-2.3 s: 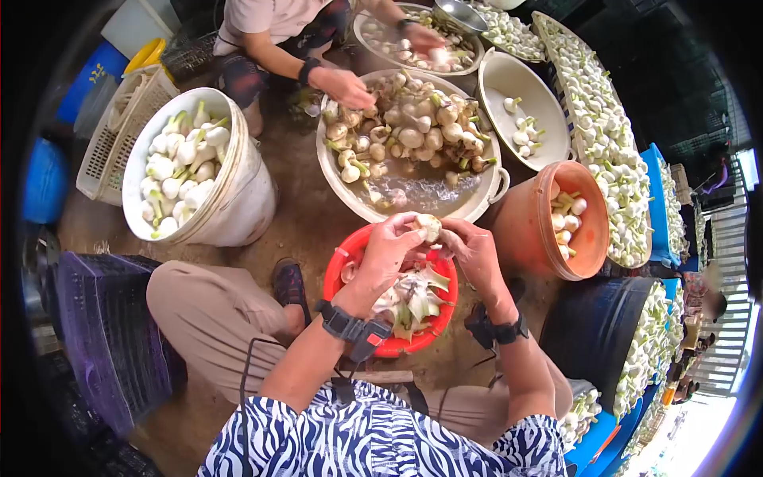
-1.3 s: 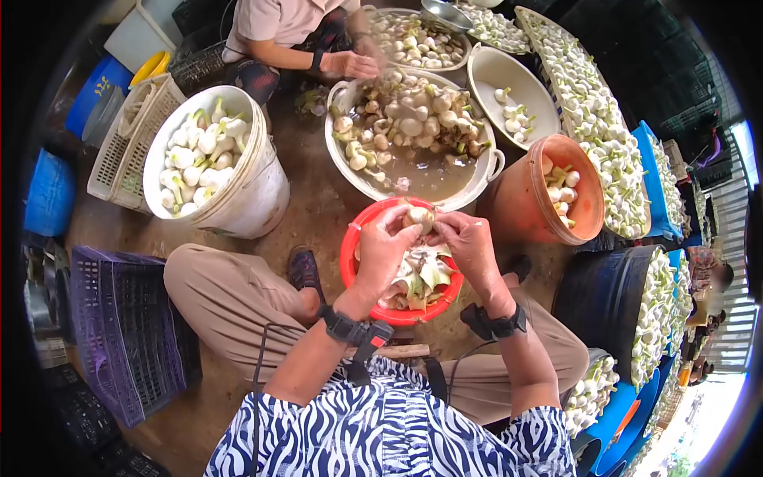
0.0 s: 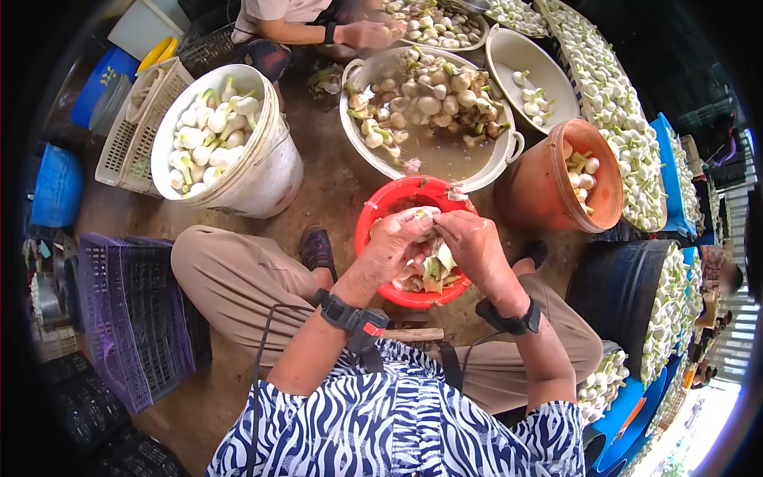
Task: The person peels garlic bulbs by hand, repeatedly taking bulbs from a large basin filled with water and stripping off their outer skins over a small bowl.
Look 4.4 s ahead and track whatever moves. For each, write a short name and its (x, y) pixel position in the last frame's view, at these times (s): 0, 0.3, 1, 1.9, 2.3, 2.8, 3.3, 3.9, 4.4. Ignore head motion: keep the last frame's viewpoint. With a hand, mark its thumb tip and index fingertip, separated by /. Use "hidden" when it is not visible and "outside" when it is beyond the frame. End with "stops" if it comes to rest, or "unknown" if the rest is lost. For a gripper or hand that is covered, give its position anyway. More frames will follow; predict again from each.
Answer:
garlic bulb: (423, 218) (428, 229) (403, 223) hidden hidden hidden hidden hidden hidden
garlic bulb: hidden hidden hidden hidden hidden (446, 144) (434, 183) (424, 204) (411, 217)
left hand: (431, 215)/(443, 212) (438, 238)/(442, 213) (402, 227)/(420, 205) (350, 120)/(352, 111) (409, 145)/(414, 141) (425, 149)/(435, 153) (432, 186)/(430, 170) (426, 210)/(421, 184) (393, 214)/(410, 195)
right hand: (440, 226)/(440, 220) (451, 219)/(450, 218) (482, 210)/(480, 214) (412, 169)/(396, 163) (432, 168)/(433, 164) (459, 141)/(455, 137) (454, 184)/(451, 177) (444, 205)/(441, 203) (473, 208)/(473, 207)

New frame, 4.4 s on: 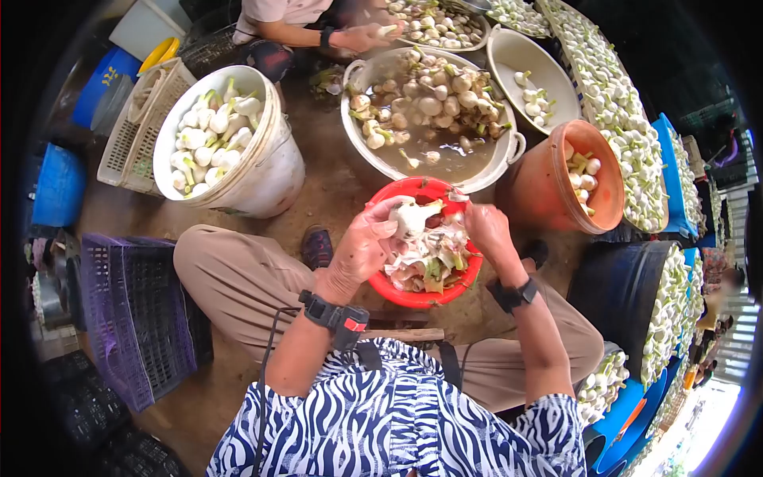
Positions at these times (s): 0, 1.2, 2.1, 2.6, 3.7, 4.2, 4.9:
garlic bulb: (410, 218) (416, 214) (447, 228) (442, 236) (460, 226) (463, 228) (586, 165)
left hand: (392, 216)/(410, 197) (410, 212)/(423, 189) (436, 226)/(428, 223) (430, 217)/(421, 217) (429, 215)/(422, 223) (448, 225)/(441, 226) (447, 242)/(462, 233)
right hand: (473, 209)/(473, 208) (448, 218)/(445, 218) (463, 233)/(457, 221) (462, 240)/(457, 225) (475, 237)/(472, 220) (480, 241)/(473, 223) (596, 178)/(597, 170)

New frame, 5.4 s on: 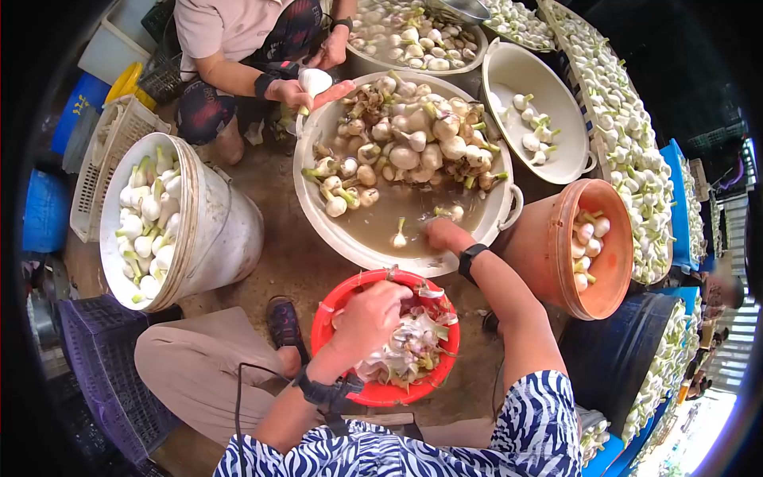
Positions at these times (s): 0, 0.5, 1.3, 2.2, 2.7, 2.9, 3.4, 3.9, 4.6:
garlic bulb: (420, 266) (419, 292) (354, 383) (375, 373) (382, 371) (366, 377) (380, 379) (396, 365) (382, 364)
left hand: (395, 309)/(407, 291) (411, 295)/(413, 271) (334, 385)/(353, 350) (372, 390)/(390, 346) (376, 382)/(393, 360) (350, 383)/(369, 351) (362, 389)/(374, 355) (382, 372)/(392, 349) (373, 367)/(362, 364)
right hand: (429, 235)/(430, 235) (446, 274)/(428, 269) (432, 331)/(434, 322) (398, 364)/(396, 359) (435, 350)/(423, 345) (427, 359)/(427, 349) (402, 384)/(408, 385) (405, 370)/(407, 353) (401, 362)/(397, 355)

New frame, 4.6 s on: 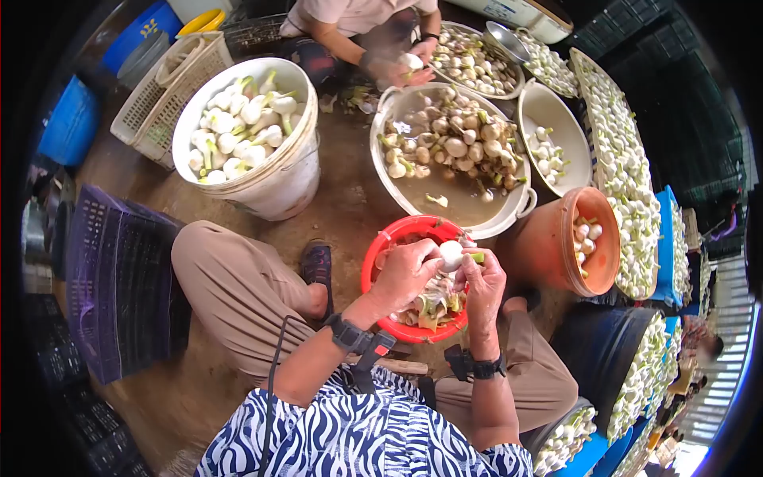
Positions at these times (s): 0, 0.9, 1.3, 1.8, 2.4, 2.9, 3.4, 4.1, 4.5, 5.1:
garlic bulb: (440, 200) (435, 193) (466, 199) (463, 234) (430, 261) (448, 280) (447, 279) hidden hidden hidden
garlic bulb: (486, 197) (486, 197) (486, 197) (486, 197) (486, 197) (486, 197) (486, 197) (486, 203) (461, 201) (452, 238)
left hand: (444, 256)/(433, 256) (436, 261)/(446, 248) (456, 204)/(451, 195) (461, 237)/(461, 221) (429, 253)/(443, 246) (460, 290)/(468, 262) (446, 273)/(458, 266) (407, 173)/(414, 167) (454, 198)/(453, 180) (455, 245)/(459, 227)
right hand: (467, 253)/(462, 251) (439, 209)/(429, 204) (472, 196)/(462, 200) (473, 239)/(467, 239) (471, 262)/(468, 248) (460, 272)/(458, 265) (473, 268)/(466, 265) (487, 202)/(488, 191) (464, 189)/(460, 199) (471, 246)/(468, 245)

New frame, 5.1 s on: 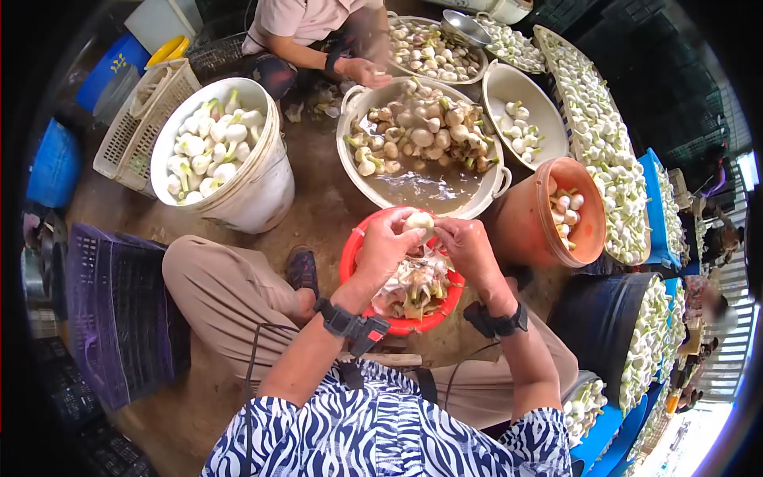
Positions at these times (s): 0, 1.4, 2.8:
garlic bulb: (418, 224) (407, 256) hidden
left hand: (420, 230)/(423, 212) (407, 254)/(418, 235) (374, 170)/(371, 162)
right hand: (436, 228)/(434, 228) (438, 238)/(432, 239) (373, 136)/(365, 129)

